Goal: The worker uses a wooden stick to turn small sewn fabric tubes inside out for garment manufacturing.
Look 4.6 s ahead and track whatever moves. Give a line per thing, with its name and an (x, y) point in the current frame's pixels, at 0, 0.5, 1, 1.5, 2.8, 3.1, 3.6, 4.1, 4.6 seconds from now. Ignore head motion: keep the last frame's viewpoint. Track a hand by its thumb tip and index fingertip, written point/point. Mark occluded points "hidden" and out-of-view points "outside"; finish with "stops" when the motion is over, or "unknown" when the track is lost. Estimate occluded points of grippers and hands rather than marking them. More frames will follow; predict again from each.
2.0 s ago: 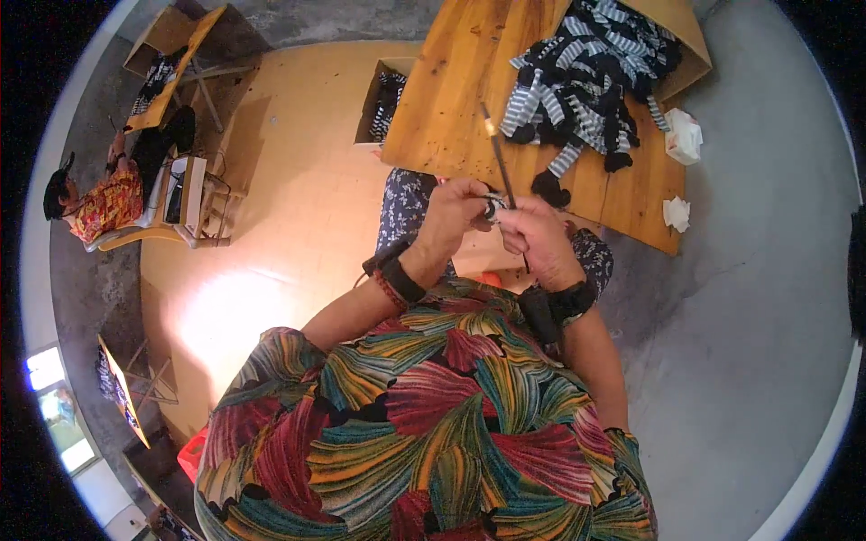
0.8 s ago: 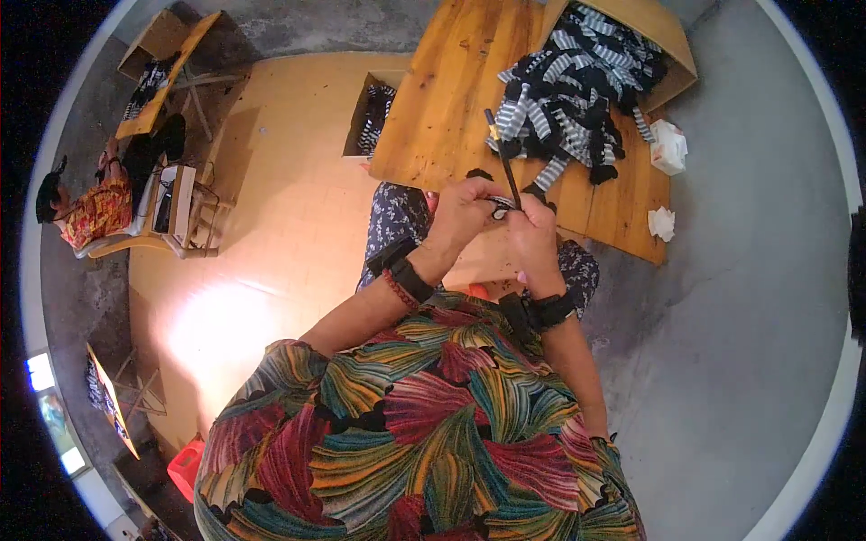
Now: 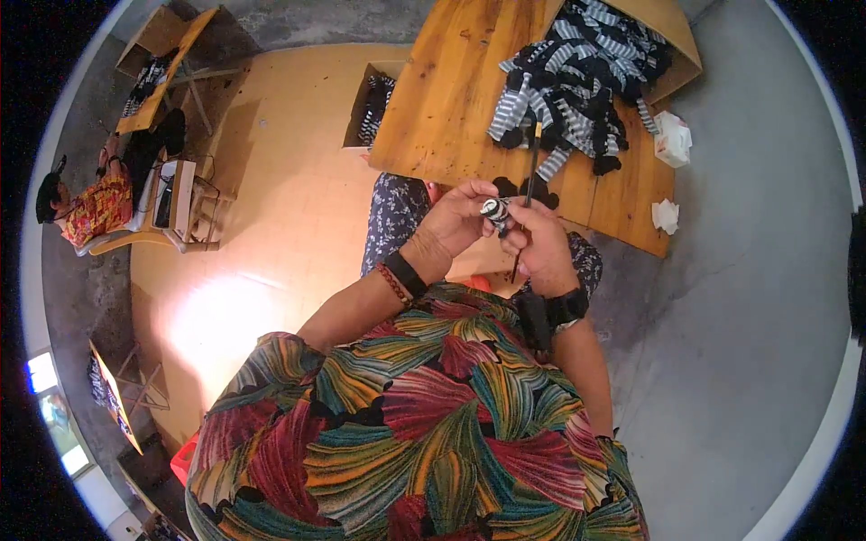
thin dark stick with yellow band: (529, 196) (527, 199) (506, 173) (519, 158) (522, 178) (522, 172) (496, 189) (496, 204) (490, 205)
striped fabric tube with black curled foot: (498, 210) (496, 213) (483, 191) (486, 184) (488, 201) (490, 201) (468, 181) (464, 169) (462, 169)
left hand: (486, 199)/(492, 191) (486, 207)/(494, 201) (479, 187)/(482, 181) (483, 191)/(485, 186) (486, 215)/(493, 205) (489, 190)/(494, 162) (442, 135)/(453, 135) (441, 124)/(445, 116) (463, 138)/(453, 118)
right hand: (514, 207)/(511, 208) (514, 202)/(512, 203) (502, 191)/(503, 190) (503, 190)/(499, 190) (502, 191)/(498, 187) (503, 188)/(504, 180) (502, 209)/(495, 211) (512, 225)/(509, 233) (501, 220)/(500, 234)

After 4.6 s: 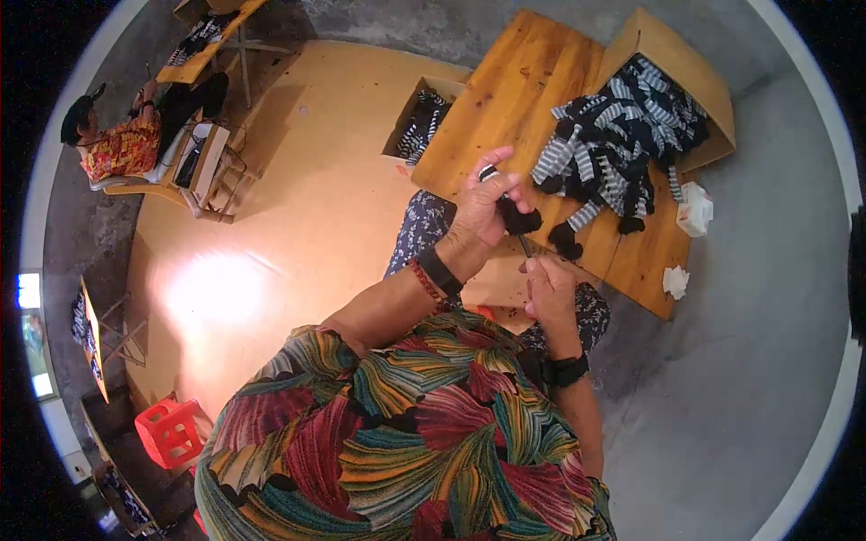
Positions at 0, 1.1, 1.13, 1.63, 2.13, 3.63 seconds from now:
thin dark stick with yellow band: (524, 245) (532, 235) (533, 235) (528, 227) (528, 232) (512, 217)
striped fabric tube with black curled foot: (507, 206) (518, 201) (517, 202) (521, 191) (512, 192) (480, 164)
left hand: (515, 177)/(508, 155) (528, 181)/(525, 174) (526, 181)/(525, 175) (501, 156)/(512, 155) (503, 154)/(512, 150) (483, 139)/(490, 135)
right hand: (532, 261)/(527, 274) (531, 242)/(534, 254) (530, 241)/(533, 253) (532, 243)/(528, 260) (534, 253)/(535, 267) (529, 250)/(527, 264)

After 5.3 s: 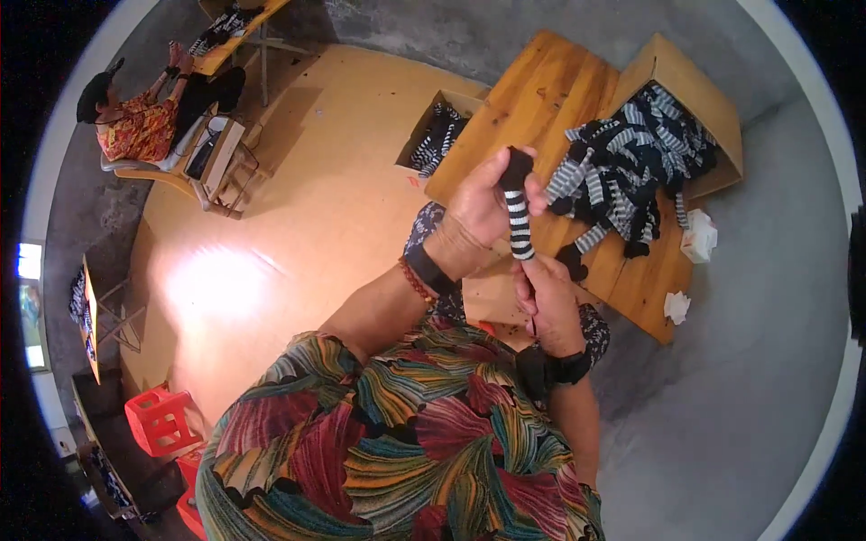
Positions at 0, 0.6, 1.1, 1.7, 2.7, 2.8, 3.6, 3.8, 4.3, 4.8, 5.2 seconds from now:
thin dark stick with yellow band: (528, 277) (531, 283) (546, 272) hidden hidden hidden hidden (541, 280) (549, 270) hidden hidden
striped fabric tube with black curled foot: (517, 207) (525, 217) (515, 213) (528, 208) (527, 232) (524, 226) (527, 228) (525, 222) (545, 208) (542, 228) (563, 246)
left hand: (496, 148)/(530, 154) (537, 192)/(544, 181) (518, 167)/(532, 164) (548, 194)/(559, 194) (534, 185)/(539, 186) (524, 175)/(532, 178) (510, 156)/(530, 166) (496, 150)/(518, 159) (509, 162)/(516, 160) (530, 203)/(532, 202) (570, 232)/(570, 230)
right hand: (529, 253)/(519, 272) (534, 255)/(523, 276) (553, 288)/(550, 299) (537, 273)/(526, 287) (540, 273)/(532, 290) (540, 277)/(533, 291) (543, 275)/(534, 292) (545, 284)/(536, 301) (551, 276)/(544, 295) (565, 290)/(560, 307) (558, 294)/(549, 309)

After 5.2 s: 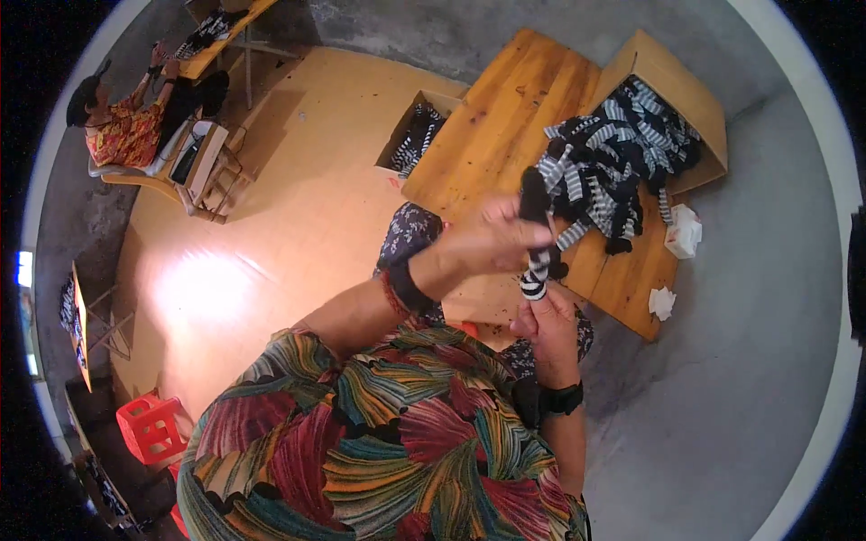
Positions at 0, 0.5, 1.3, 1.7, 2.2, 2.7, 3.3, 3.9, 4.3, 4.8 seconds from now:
left hand: (542, 228)/(544, 226) (536, 195)/(538, 204) (529, 242)/(522, 252) (524, 220)/(534, 220) (510, 188)/(531, 172) (527, 180)/(530, 204) (540, 203)/(521, 218) (523, 197)/(504, 206) (508, 170)/(519, 169) (532, 182)/(544, 205)
right hand: (535, 292)/(526, 307) (541, 289)/(531, 301) (534, 301)/(526, 324) (533, 300)/(527, 319) (546, 298)/(538, 320) (534, 301)/(525, 319) (527, 303)/(518, 321) (517, 296)/(513, 318) (537, 291)/(529, 308) (520, 291)/(514, 314)

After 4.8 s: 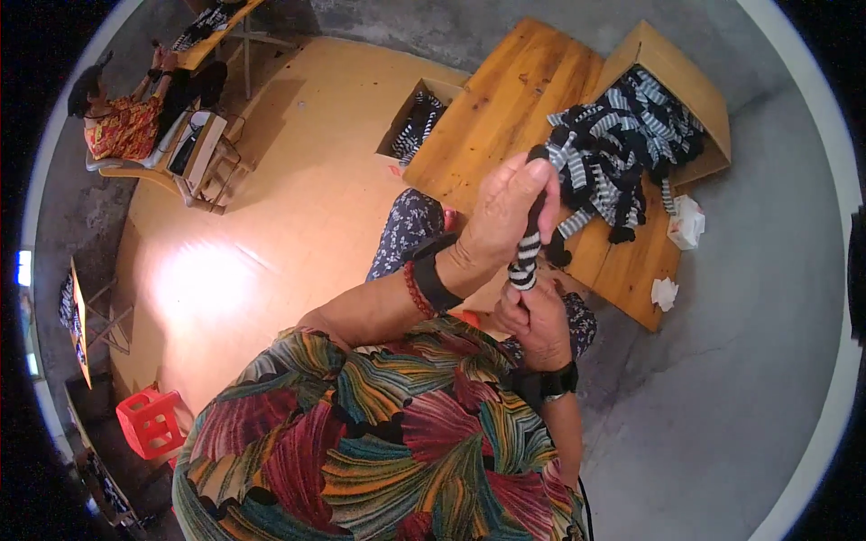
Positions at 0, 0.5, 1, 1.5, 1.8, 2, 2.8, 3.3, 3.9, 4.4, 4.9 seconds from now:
striped fabric tube with black curled foot: (530, 233) (534, 227) (547, 239) (538, 231) (546, 233) (548, 217) (523, 231) (496, 262) (514, 232) (497, 214) (503, 209)
left hand: (538, 163)/(550, 188) (525, 163)/(532, 165) (557, 203)/(555, 220) (537, 162)/(541, 180) (564, 171)/(560, 189) (533, 156)/(540, 166) (533, 176)/(523, 192) (528, 214)/(514, 228) (506, 179)/(528, 187) (501, 162)/(508, 174) (499, 169)/(506, 183)
right hand: (525, 276)/(518, 300) (541, 283)/(533, 302) (531, 280)/(521, 305) (541, 282)/(530, 301) (528, 277)/(514, 297) (536, 270)/(521, 292) (541, 279)/(534, 294) (548, 295)/(551, 309) (526, 280)/(522, 295) (507, 252)/(500, 275) (508, 256)/(497, 276)

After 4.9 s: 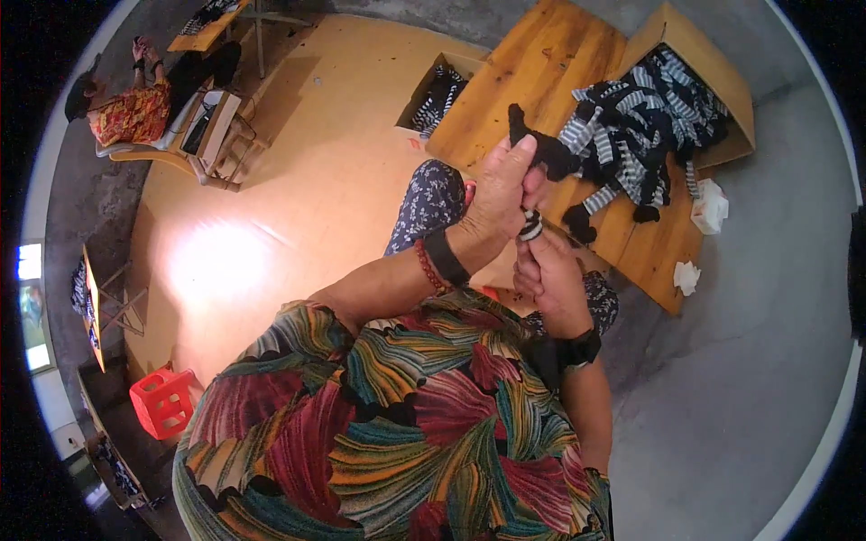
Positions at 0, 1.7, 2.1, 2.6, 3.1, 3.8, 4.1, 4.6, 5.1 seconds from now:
thin dark stick with yellow band: hidden (545, 201) (573, 187) (574, 191) (567, 187) (557, 189) (604, 202) (541, 191) (575, 210)
striped fabric tube with black curled foot: (533, 179) (507, 191) (517, 188) (523, 180) (515, 185) (512, 187) (507, 172) (517, 183) (512, 187)
left hand: (529, 137)/(536, 152) (494, 145)/(505, 154) (526, 187)/(530, 185) (533, 179)/(530, 176) (537, 206)/(537, 193) (537, 204)/(531, 191) (529, 185)/(523, 174) (539, 202)/(533, 189) (530, 190)/(525, 180)
right hand: (536, 227)/(525, 248) (522, 231)/(521, 228) (554, 215)/(548, 217) (545, 222)/(541, 218) (542, 224)/(539, 219) (550, 226)/(549, 225) (561, 232)/(563, 228) (540, 232)/(553, 227) (549, 248)/(556, 247)

